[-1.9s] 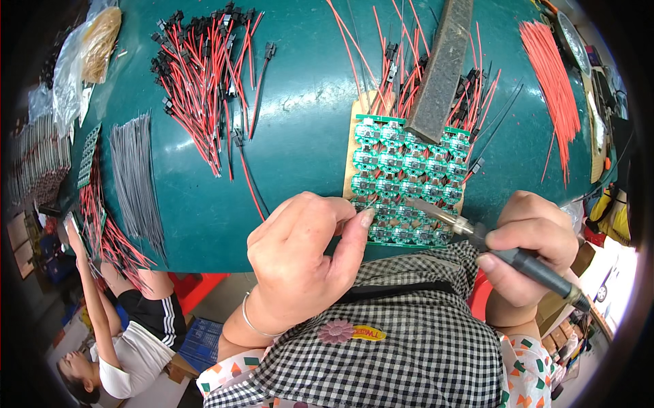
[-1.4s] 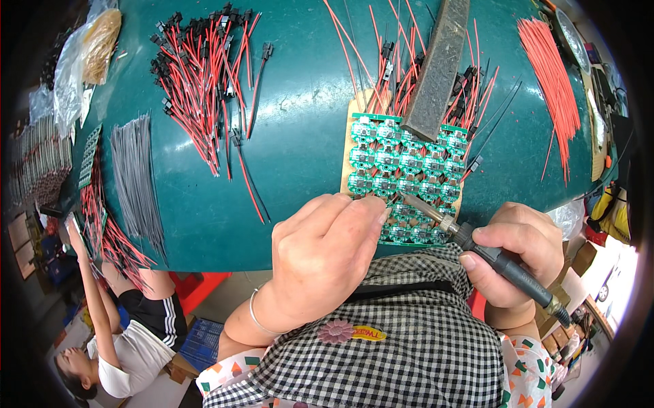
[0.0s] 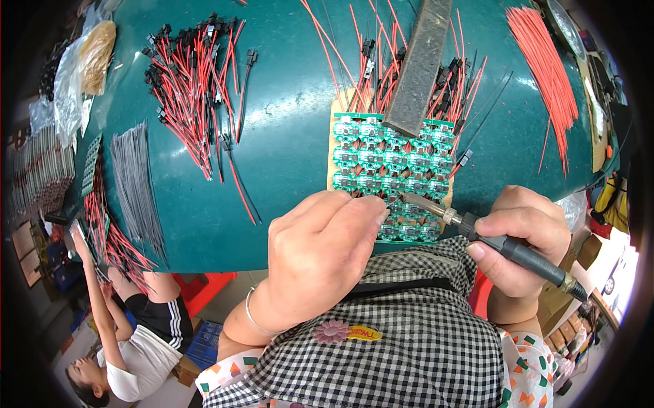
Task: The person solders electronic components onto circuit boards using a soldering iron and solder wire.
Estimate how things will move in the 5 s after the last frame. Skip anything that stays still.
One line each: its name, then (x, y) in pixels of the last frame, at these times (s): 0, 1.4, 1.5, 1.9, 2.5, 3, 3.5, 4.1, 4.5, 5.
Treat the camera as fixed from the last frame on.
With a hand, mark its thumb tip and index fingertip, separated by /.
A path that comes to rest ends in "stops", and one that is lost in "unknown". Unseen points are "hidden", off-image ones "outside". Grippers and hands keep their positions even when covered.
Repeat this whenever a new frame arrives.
soldering iron: (496, 242) (493, 258) (492, 254) (514, 239) (521, 239) (507, 244) (526, 239) (506, 254) (527, 244) (518, 245)
solder wire: (391, 206) (399, 201) (396, 200) (407, 202) (400, 206) (402, 207) (415, 209) (413, 204) (425, 208) (427, 197)
left hand: (368, 211)/(375, 205) (379, 207)/(385, 206) (377, 209)/(382, 208) (383, 212)/(392, 207) (378, 211)/(383, 211) (380, 214)/(387, 216) (392, 220)/(401, 214) (393, 213)/(401, 211) (400, 216)/(408, 212) (404, 205)/(413, 199)
right hand: (467, 245)/(479, 227) (466, 254)/(482, 236) (468, 252)/(482, 232) (487, 248)/(502, 224) (499, 254)/(513, 228) (482, 248)/(492, 230) (502, 247)/(519, 224) (480, 251)/(494, 236) (504, 251)/(518, 230) (495, 250)/(504, 227)

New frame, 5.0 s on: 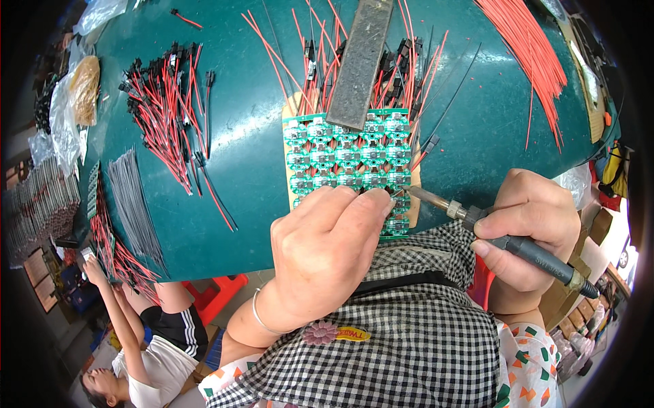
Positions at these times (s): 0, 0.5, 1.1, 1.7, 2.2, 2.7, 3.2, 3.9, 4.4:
soldering iron: (501, 240) (524, 217) (416, 207) (403, 216) (413, 203) (428, 195) (420, 214) (426, 221) (454, 208)
solder wire: (396, 194) (329, 210) (298, 184) (294, 188) (301, 185) (308, 181) (305, 191) (320, 177) (316, 182)
left hand: (374, 204)/(380, 198) (313, 221)/(309, 223) (288, 197)/(284, 193) (284, 193)/(278, 195) (286, 195)/(284, 194) (296, 192)/(294, 192) (290, 198)/(286, 199) (307, 187)/(306, 184) (299, 191)/(300, 191)
right hand: (476, 246)/(482, 221) (499, 239)/(517, 197) (386, 219)/(394, 186) (378, 221)/(379, 194) (383, 213)/(387, 182) (398, 207)/(402, 179) (394, 219)/(392, 196) (394, 222)/(403, 198) (423, 217)/(435, 188)

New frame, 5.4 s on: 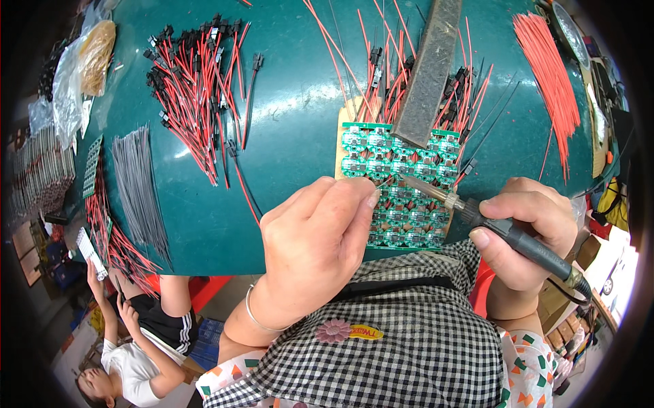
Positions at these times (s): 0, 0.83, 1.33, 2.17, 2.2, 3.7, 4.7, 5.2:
soldering iron: (496, 225) (505, 229) (499, 232) (517, 229) (517, 226) (514, 228) (529, 225) (516, 233)
solder wire: (382, 184) (383, 183) (398, 184) (389, 193) (392, 191) (415, 186) (409, 189) (425, 186)
left hand: (361, 194)/(365, 193) (364, 193)/(367, 191) (376, 191)/(383, 187) (370, 200)/(375, 198) (372, 200)/(376, 198) (392, 193)/(399, 190) (389, 193)/(394, 191) (404, 196)/(410, 194)
right hand: (469, 233)/(487, 210) (475, 234)/(494, 210) (472, 234)/(486, 214) (490, 250)/(504, 215) (490, 243)/(505, 213) (491, 243)/(504, 212) (506, 247)/(519, 212) (491, 235)/(509, 214)

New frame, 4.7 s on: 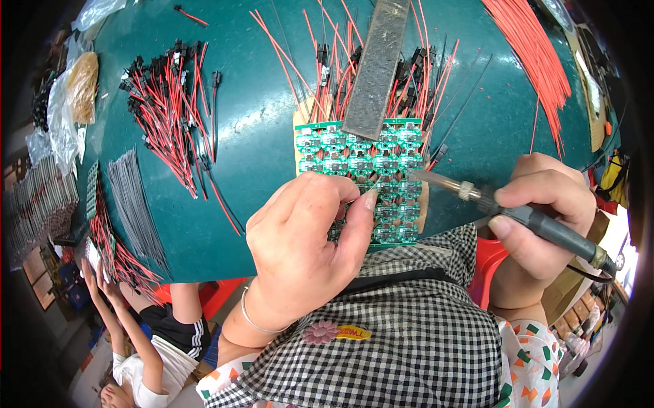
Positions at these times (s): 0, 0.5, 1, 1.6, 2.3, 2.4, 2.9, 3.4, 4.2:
soldering iron: (513, 212) (499, 222) (501, 214) (515, 217) (515, 215) (514, 215) (536, 200) (439, 185) (412, 191)
solder wire: (375, 185) (393, 179) (397, 187) (392, 186) (406, 178) (409, 178) (361, 189) (303, 166) (303, 166)
left hand: (356, 191)/(357, 188) (374, 192)/(377, 190) (374, 195)/(379, 196) (375, 191)/(375, 193) (386, 186)/(391, 184) (385, 188)/(390, 186) (333, 198)/(332, 197) (285, 179)/(281, 183) (285, 178)/(281, 181)
right hand: (487, 239)/(500, 198) (470, 225)/(488, 202) (472, 222)/(490, 197) (483, 226)/(500, 200) (490, 235)/(501, 199) (490, 237)/(501, 198) (511, 223)/(524, 183) (406, 201)/(417, 164) (387, 199)/(389, 166)

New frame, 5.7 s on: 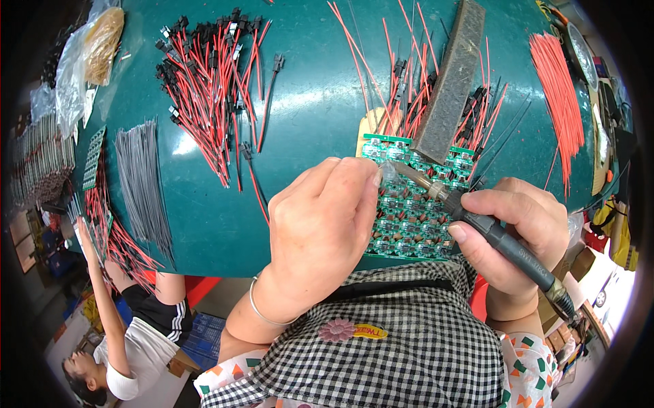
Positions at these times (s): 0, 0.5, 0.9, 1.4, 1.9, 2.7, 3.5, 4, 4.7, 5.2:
soldering iron: (480, 222) (505, 210) (499, 214) (518, 213) (498, 222) (504, 218) (512, 216) (511, 214) (513, 212) (532, 217)
solder wire: (382, 165) (386, 172) (392, 169) (390, 177) (400, 169) (397, 177) (393, 173) (412, 172) stops
left hand: (362, 175)/(366, 174) (362, 181)/(362, 181) (370, 177)/(372, 174) (369, 183)/(367, 186) (379, 177)/(385, 177) (375, 182)/(373, 187) (371, 179)/(374, 179) (388, 179)/(395, 176) (393, 175)/(399, 171) (393, 177)/(396, 178)
right hand: (453, 223)/(469, 197) (480, 224)/(497, 191) (473, 226)/(486, 195) (494, 228)/(510, 194) (471, 225)/(489, 202) (481, 229)/(499, 197) (485, 227)/(503, 199) (488, 230)/(502, 197) (490, 232)/(503, 197) (510, 226)/(523, 200)

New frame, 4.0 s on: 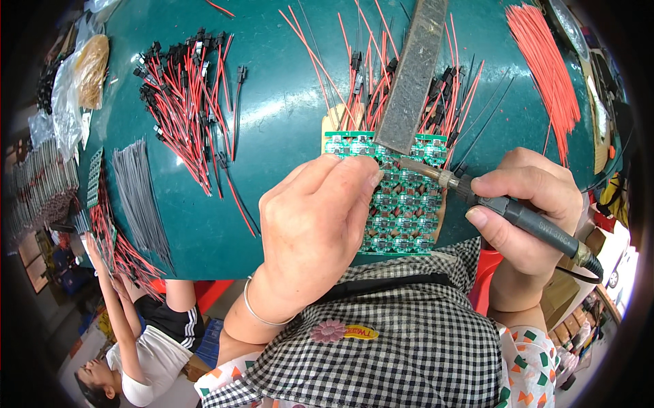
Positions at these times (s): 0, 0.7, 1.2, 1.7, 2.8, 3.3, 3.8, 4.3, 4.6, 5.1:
soldering iron: (495, 203) (496, 201) (520, 205) (499, 212) (514, 200) (521, 211) (518, 209) (511, 223) (538, 212) (525, 203)
solder wire: (383, 166) (386, 164) (380, 168) (394, 165) (404, 165) (401, 171) (418, 167) (419, 172) (414, 179) (428, 166)
left hand: (360, 176)/(365, 172) (365, 171)/(369, 167) (362, 173)/(363, 175) (375, 174)/(378, 174) (383, 173)/(388, 171) (379, 180)/(382, 179) (401, 177)/(406, 174) (399, 176)/(401, 182) (392, 183)/(396, 180) (411, 174)/(415, 171)
right hand: (469, 223)/(482, 186) (471, 224)/(483, 185) (495, 217)/(508, 186) (472, 224)/(492, 188) (494, 219)/(503, 184) (498, 231)/(508, 196) (492, 216)/(508, 190) (486, 224)/(504, 198) (513, 223)/(526, 193) (507, 219)/(514, 186)

